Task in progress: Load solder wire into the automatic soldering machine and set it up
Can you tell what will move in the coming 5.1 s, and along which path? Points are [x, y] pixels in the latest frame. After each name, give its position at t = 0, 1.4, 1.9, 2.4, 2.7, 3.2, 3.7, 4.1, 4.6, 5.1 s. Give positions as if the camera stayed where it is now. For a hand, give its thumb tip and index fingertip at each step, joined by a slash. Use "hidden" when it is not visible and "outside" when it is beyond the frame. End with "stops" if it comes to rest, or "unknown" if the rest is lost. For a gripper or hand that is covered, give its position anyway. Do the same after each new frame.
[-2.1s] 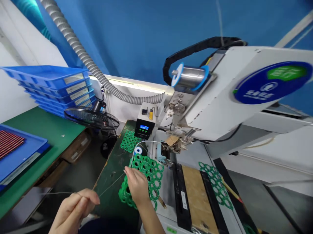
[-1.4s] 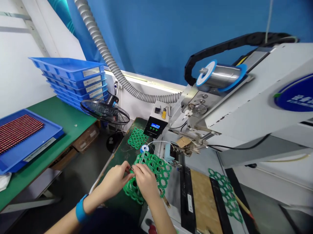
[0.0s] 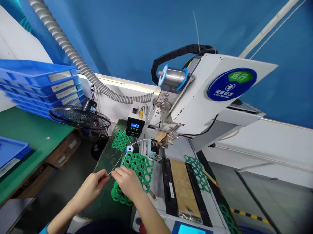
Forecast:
left hand: [109, 176]/[106, 184] [113, 175]/[108, 181] [112, 176]/[107, 182] [111, 176]/[106, 183] [111, 176]/[107, 182] [113, 176]/[110, 180] [111, 175]/[108, 181] [112, 175]/[110, 180] stops

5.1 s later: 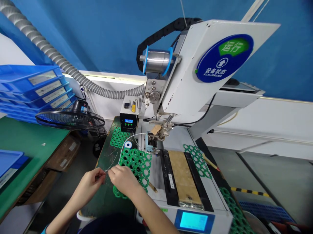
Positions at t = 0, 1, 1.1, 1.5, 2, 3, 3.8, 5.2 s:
thin solder wire strand: [107, 170] [105, 172] [108, 170] [106, 172] [105, 168] [108, 170] [106, 172] [108, 179]
left hand: [106, 175]/[105, 180] [105, 180]/[102, 185] [106, 178]/[104, 183] [105, 181]/[105, 188] [104, 177]/[104, 182] [107, 177]/[107, 182] [105, 178]/[105, 185] [105, 185]/[108, 188]
right hand: [112, 176]/[112, 176] [114, 175]/[114, 176] [115, 174]/[114, 174] [117, 175]/[113, 174] [113, 175]/[113, 175] [116, 175]/[114, 176] [113, 175]/[109, 174] [113, 179]/[108, 182]

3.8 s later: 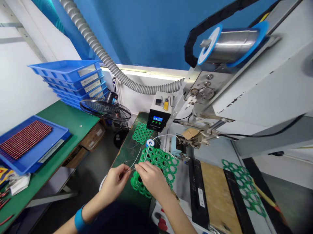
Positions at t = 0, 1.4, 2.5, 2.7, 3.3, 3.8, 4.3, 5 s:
thin solder wire strand: [133, 165] [134, 172] [132, 169] [133, 169] [132, 171] [131, 169] [129, 167] [129, 167]
white wire feed tube: [153, 139] [153, 144] [156, 143] [157, 143] [154, 145] [155, 145] [156, 145] [158, 145]
left hand: [132, 170]/[130, 176] [130, 177]/[133, 181] stops
right hand: [138, 170]/[135, 168] [139, 174]/[134, 175] [137, 175]/[135, 175] [138, 175]/[135, 176] [139, 175]/[133, 175] [138, 176]/[134, 177] [136, 175]/[134, 177] [136, 176]/[136, 179]

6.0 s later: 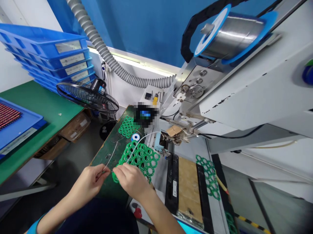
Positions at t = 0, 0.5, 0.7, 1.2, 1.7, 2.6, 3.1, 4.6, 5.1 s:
thin solder wire strand: [109, 162] [108, 161] [108, 162] [108, 163] [106, 169] hidden hidden [74, 172] [83, 173]
white wire feed tube: [142, 139] [142, 139] [142, 139] [142, 139] [141, 138] [145, 132] [155, 131] [149, 125] [149, 125]
left hand: [110, 172]/[107, 179] [111, 171]/[107, 179] [110, 172]/[107, 180] [110, 173]/[108, 181] [103, 176]/[89, 191] unknown
right hand: [118, 172]/[115, 174] [117, 172]/[115, 174] [117, 172]/[114, 174] [121, 172]/[117, 173] [124, 172]/[118, 172] [136, 159]/[132, 157] [128, 152]/[126, 150] [82, 178]/[77, 184] [83, 177]/[81, 187]

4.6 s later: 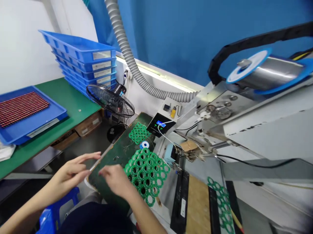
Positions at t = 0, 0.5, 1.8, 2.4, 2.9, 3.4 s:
thin solder wire strand: [96, 166] [104, 168] [119, 157] [153, 136] [159, 141] [164, 141]
left hand: [92, 169]/[87, 180] [105, 165]/[95, 175] [114, 146]/[112, 150] [128, 148]/[127, 151] [141, 143]/[140, 147] [148, 148]/[147, 150]
right hand: [100, 173]/[95, 177] [104, 172]/[100, 181] [129, 162]/[127, 162] [189, 123]/[190, 123] [186, 132]/[184, 133] [194, 133]/[190, 132]

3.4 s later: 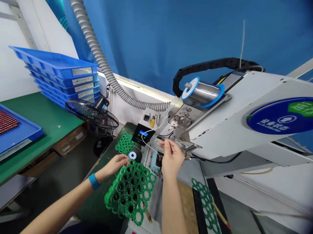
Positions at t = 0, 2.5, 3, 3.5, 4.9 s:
thin solder wire strand: [144, 151] hidden hidden [143, 176] [168, 170]
red-handled wire cutters: hidden outside [11, 219] [159, 183] [151, 209]

